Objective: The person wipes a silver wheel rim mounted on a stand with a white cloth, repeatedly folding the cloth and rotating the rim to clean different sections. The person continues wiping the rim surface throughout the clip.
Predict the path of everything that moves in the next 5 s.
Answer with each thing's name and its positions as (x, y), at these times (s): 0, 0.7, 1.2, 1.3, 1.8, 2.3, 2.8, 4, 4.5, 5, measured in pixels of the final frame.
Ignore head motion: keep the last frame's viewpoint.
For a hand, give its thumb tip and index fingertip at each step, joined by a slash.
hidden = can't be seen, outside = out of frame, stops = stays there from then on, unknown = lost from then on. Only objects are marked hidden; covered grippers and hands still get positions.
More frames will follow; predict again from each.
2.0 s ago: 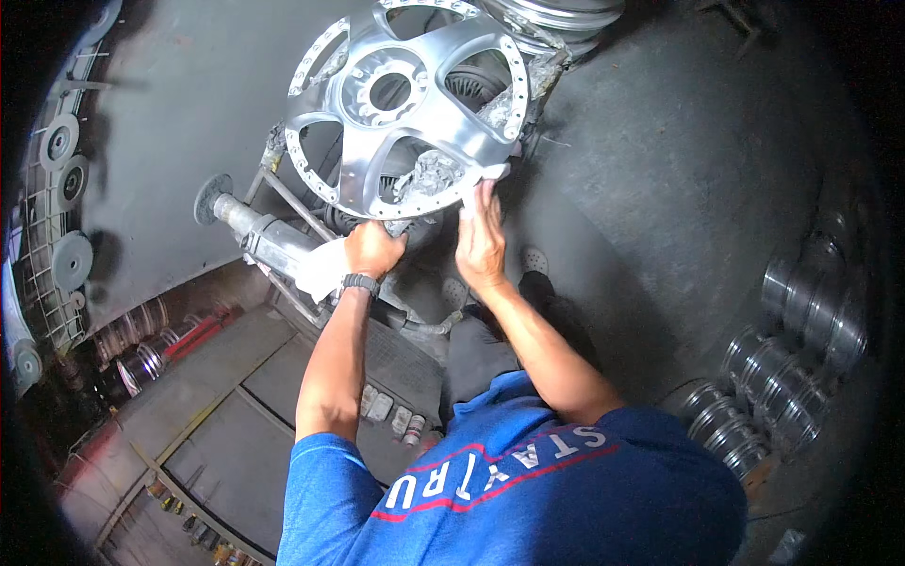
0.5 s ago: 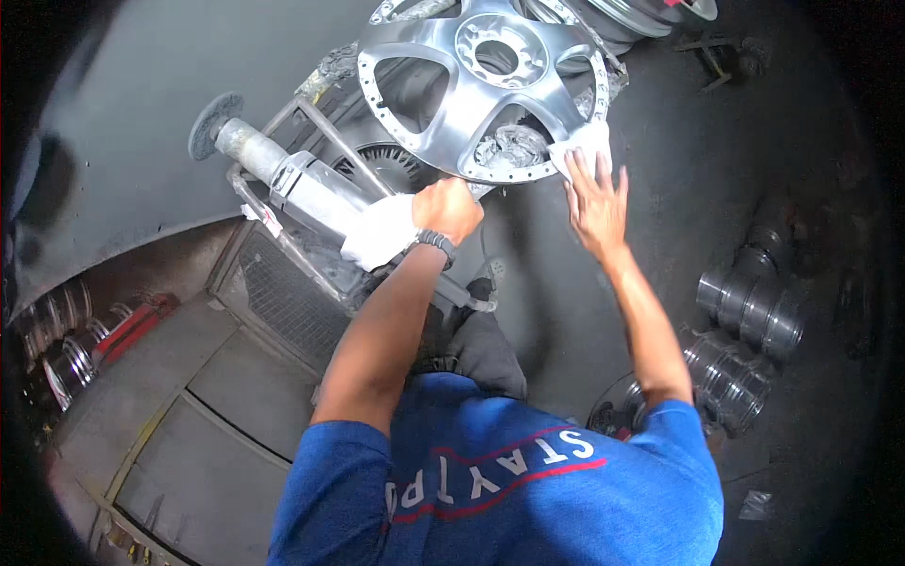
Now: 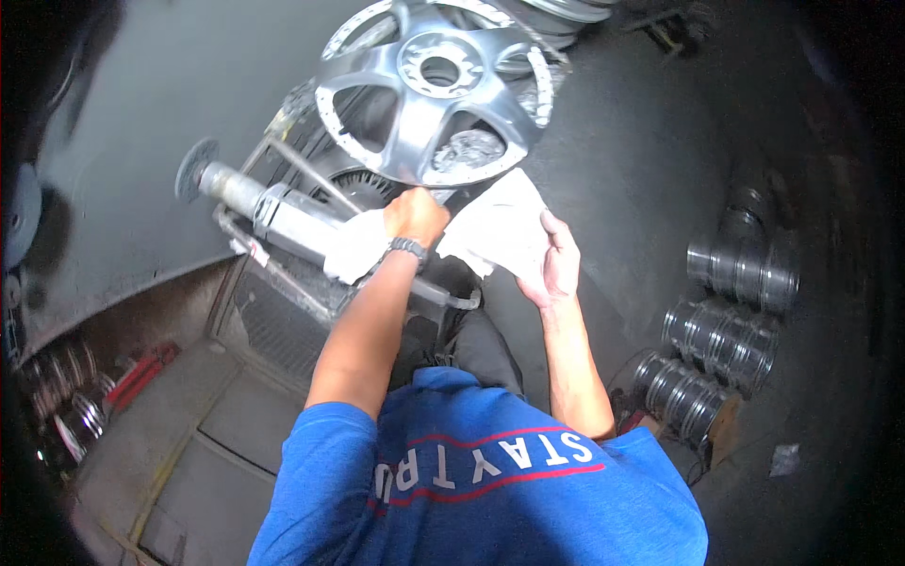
white wiping cloth: (498, 226) (584, 146) (480, 93) (507, 122) (489, 71) (486, 90) (533, 87) (595, 125) (566, 200) (576, 258)
left hand: (439, 207)/(424, 210) (426, 215)/(404, 215) (413, 233)/(390, 238) (412, 235)/(391, 240) (408, 243)/(386, 247) (411, 238)/(389, 243) (416, 232)/(394, 236) (420, 218)/(399, 214) (569, 213)/(559, 200) (559, 254)/(552, 246)
right hand: (549, 215)/(522, 201) (576, 169)/(585, 147) (488, 118)/(486, 96) (514, 145)/(509, 117) (481, 74)/(491, 66) (486, 116)/(485, 85) (546, 106)/(537, 76) (625, 117)/(589, 111) (585, 230)/(571, 213) (608, 242)/(598, 241)

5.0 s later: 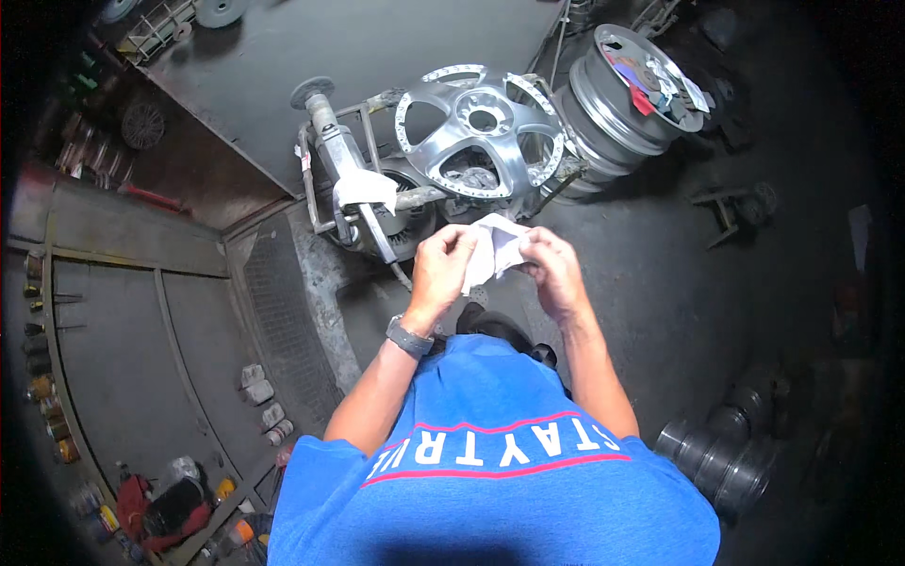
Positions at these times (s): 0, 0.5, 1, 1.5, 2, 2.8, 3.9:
white wiping cloth: (492, 249) (526, 261) (546, 248) (552, 267) (525, 216) (497, 133) (515, 179)
left hand: (476, 233)/(479, 237) (505, 237)/(502, 240) (541, 228)/(536, 223) (554, 245)/(546, 248) (454, 201)/(448, 205) (388, 171)/(382, 173) (389, 170)/(382, 173)
right hand: (523, 245)/(517, 244) (581, 234)/(526, 232) (552, 237)/(537, 232) (565, 260)/(542, 244) (541, 201)/(529, 198) (494, 165)/(493, 140) (514, 206)/(511, 179)

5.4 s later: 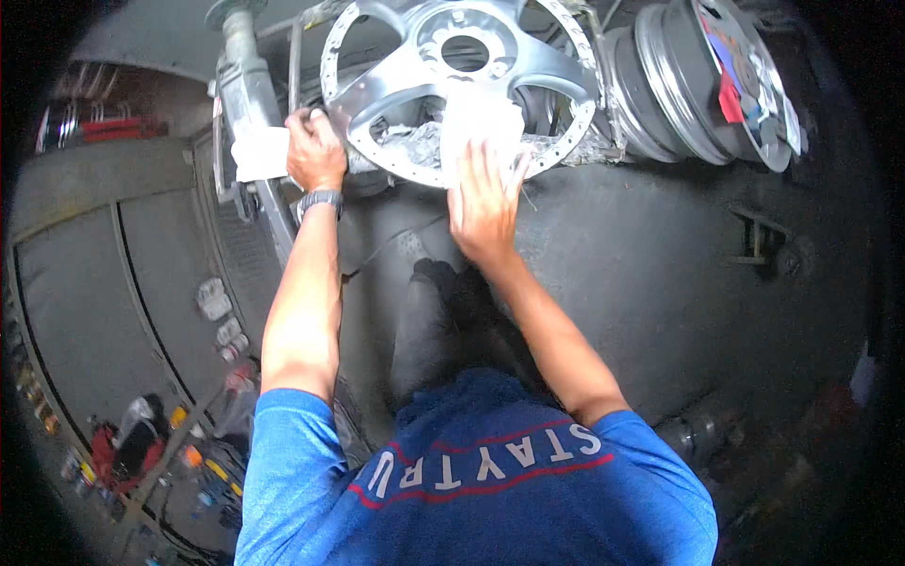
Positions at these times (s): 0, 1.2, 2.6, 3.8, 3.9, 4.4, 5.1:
white wiping cloth: (481, 133) (496, 112) (511, 132) (580, 80) (584, 78) (559, 68) (586, 88)
silver five-spoke wheel rim: (462, 62) (457, 50) (463, 51) (443, 71) stops
right hand: (454, 190)/(466, 149) (453, 139)/(486, 113) (460, 169)/(493, 143) (568, 95)/(581, 84) (555, 91)/(570, 80) (524, 97)/(538, 80) (554, 111)/(564, 95)

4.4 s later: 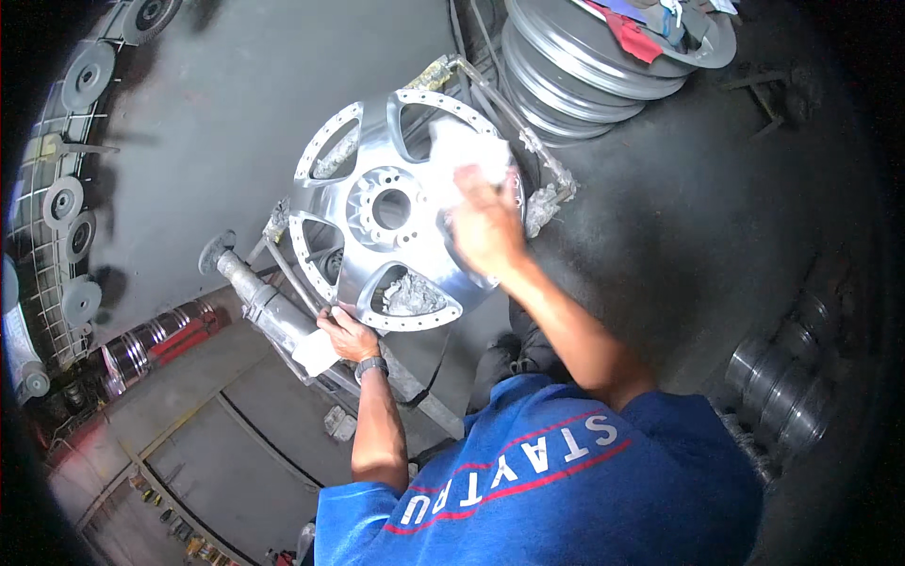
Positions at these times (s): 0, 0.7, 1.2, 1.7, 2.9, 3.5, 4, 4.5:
white wiping cloth: (467, 156) (501, 151) (501, 144) (436, 173) (433, 175) (388, 154) (439, 257) (440, 176)
right hand: (457, 208)/(459, 179) (489, 197)/(490, 170) (489, 176)/(493, 150) (445, 206)/(437, 175) (448, 211)/(432, 182) (410, 188)/(397, 161) (466, 233)/(458, 237) (447, 197)/(435, 182)

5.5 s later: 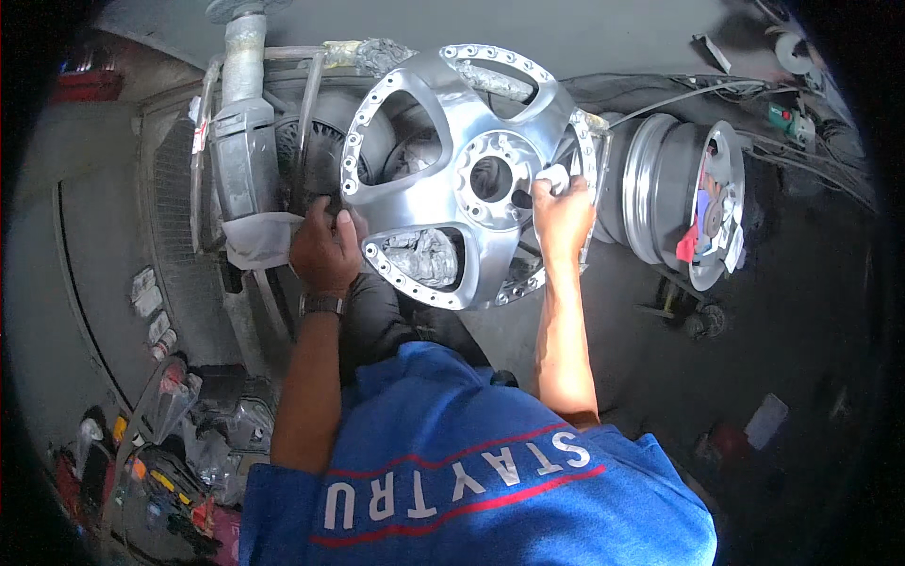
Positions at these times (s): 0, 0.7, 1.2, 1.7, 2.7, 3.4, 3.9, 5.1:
white wiping cloth: (553, 180) (553, 206) (558, 203) (561, 198) (552, 196) (473, 303) (558, 211) (573, 212)
silver five-spoke wheel rim: (484, 178) (487, 179) (487, 181) (487, 180) (485, 176) (486, 178) (477, 174) (434, 161)
left hand: (344, 213)/(327, 196) (347, 222)/(329, 203) (348, 225)/(330, 205) (349, 225)/(330, 205) (345, 221)/(324, 199) (344, 214)/(325, 194) (331, 204)/(313, 187) (305, 200)/(289, 185)
right hand: (547, 181)/(566, 189) (546, 205)/(564, 211) (549, 200)/(569, 206) (549, 198)/(574, 205) (542, 194)/(564, 197) (500, 275)/(488, 266) (542, 234)/(562, 214) (546, 222)/(563, 207)

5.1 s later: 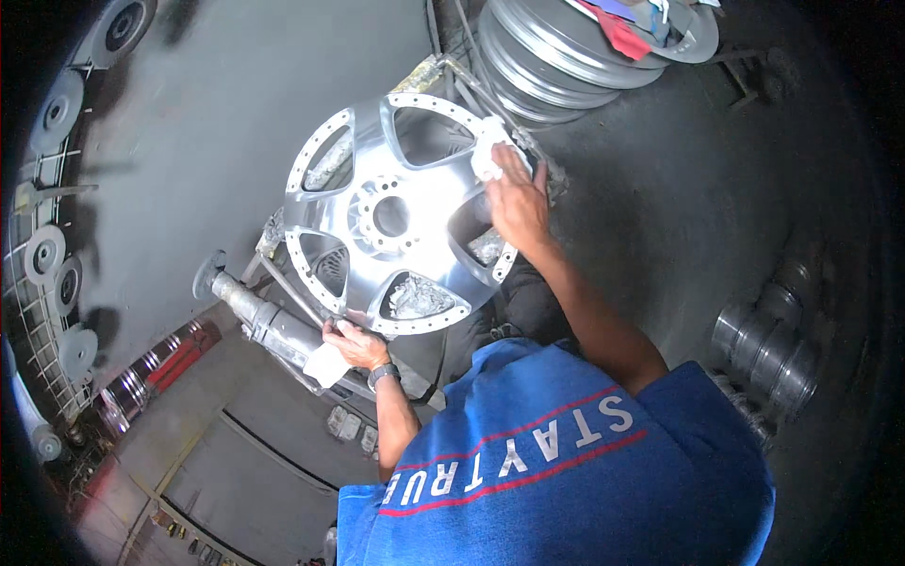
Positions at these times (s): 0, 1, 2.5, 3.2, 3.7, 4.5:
white wiping cloth: (493, 149) (455, 176) (352, 110) (295, 186) (305, 161) (313, 203)
left hand: (340, 323)/(329, 320) (339, 323)/(328, 322) (347, 319)/(333, 321) (357, 315)/(339, 318) (357, 312)/(339, 317) (361, 307)/(342, 312)
right hand: (479, 185)/(485, 154) (452, 226)/(441, 187) (355, 117)/(361, 112) (301, 186)/(311, 172) (308, 159)/(325, 146) (339, 201)/(321, 192)

